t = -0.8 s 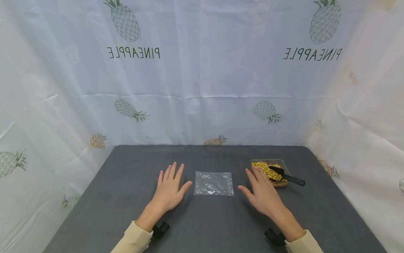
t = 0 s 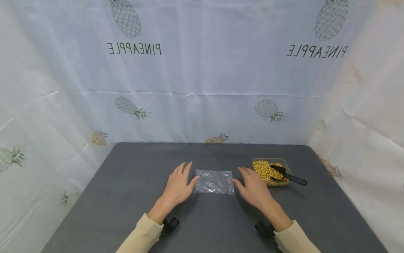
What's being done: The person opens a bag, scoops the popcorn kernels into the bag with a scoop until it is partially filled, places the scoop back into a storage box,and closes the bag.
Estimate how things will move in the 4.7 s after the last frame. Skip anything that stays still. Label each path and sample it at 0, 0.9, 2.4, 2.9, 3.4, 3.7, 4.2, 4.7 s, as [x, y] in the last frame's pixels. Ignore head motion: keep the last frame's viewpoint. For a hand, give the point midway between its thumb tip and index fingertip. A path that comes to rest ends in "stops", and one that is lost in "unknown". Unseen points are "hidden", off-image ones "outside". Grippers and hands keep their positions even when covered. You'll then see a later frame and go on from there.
clear plastic zip bag: [215, 182] [215, 182] [218, 182] [218, 182] [217, 182] [218, 179] [217, 174] [217, 174]
left hand: [194, 171] [204, 172] [210, 184] [210, 184] [209, 182] [209, 179] [207, 175] [206, 175]
right hand: [236, 176] [232, 177] [227, 187] [225, 189] [224, 188] [226, 184] [230, 176] [230, 174]

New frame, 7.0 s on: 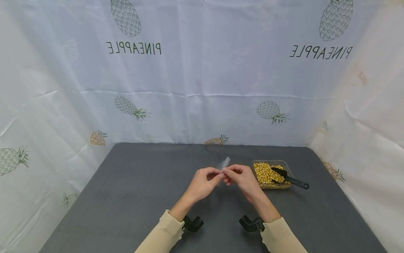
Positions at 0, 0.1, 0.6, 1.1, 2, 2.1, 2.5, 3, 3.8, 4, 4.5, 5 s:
clear plastic zip bag: [223, 167] [223, 167] [223, 168] [221, 177] [219, 179] [219, 179] [218, 178] [216, 179] [216, 183] [215, 183] [219, 184] [220, 178]
left hand: [225, 177] [224, 177] [224, 179] [220, 182] [218, 179] [216, 179] [215, 178] [211, 177] [205, 181] [205, 181] [215, 183] [223, 175]
right hand: [223, 173] [223, 174] [223, 176] [222, 180] [224, 177] [224, 176] [226, 176] [230, 175] [232, 179] [232, 180] [232, 179] [234, 175]

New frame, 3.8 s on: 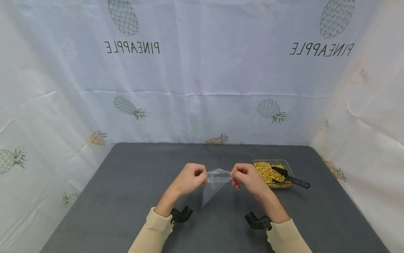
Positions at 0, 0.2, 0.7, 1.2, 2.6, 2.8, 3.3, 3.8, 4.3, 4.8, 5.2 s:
left hand: [204, 181] [204, 181] [215, 183] [223, 175] [228, 174] [227, 175] [225, 177] [226, 177] [227, 177] [227, 178] [229, 181]

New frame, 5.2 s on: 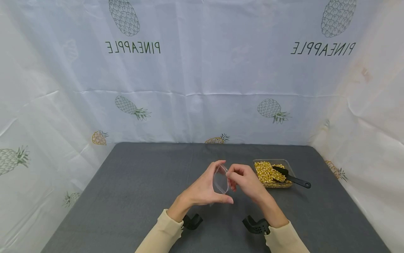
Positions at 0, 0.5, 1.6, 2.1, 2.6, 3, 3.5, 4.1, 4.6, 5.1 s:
left hand: [230, 180] [229, 181] [224, 182] [223, 183] [223, 182] [222, 181] stops
right hand: [228, 179] [230, 179] [237, 176] [248, 175] [267, 171] [283, 174] [294, 177] stops

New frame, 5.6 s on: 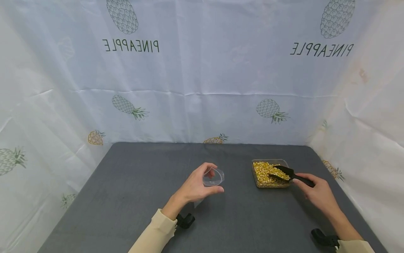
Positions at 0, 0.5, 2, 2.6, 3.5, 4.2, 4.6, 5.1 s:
black plastic scoop: [291, 175] [293, 175] [267, 169] [253, 167] [237, 172] [232, 175] stops
right hand: [297, 178] [300, 178] [275, 173] [263, 171] [246, 175] [239, 177] [238, 178] [235, 177]

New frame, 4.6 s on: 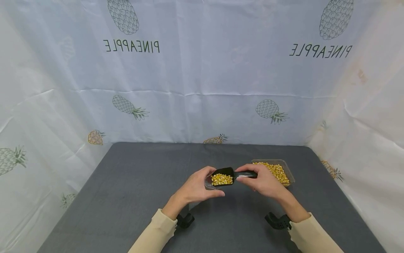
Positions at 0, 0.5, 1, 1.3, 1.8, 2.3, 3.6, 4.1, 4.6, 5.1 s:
black plastic scoop: [232, 175] [230, 175] [229, 175] [229, 175] [229, 175] [231, 175] [265, 173] [281, 174] [290, 174] [290, 174]
left hand: [221, 185] [221, 185] [221, 185] [221, 185] [222, 186] [221, 185] [219, 180] stops
right hand: [237, 178] [234, 177] [235, 177] [235, 177] [235, 177] [237, 177] [273, 176] [291, 177] [300, 176] [299, 176]

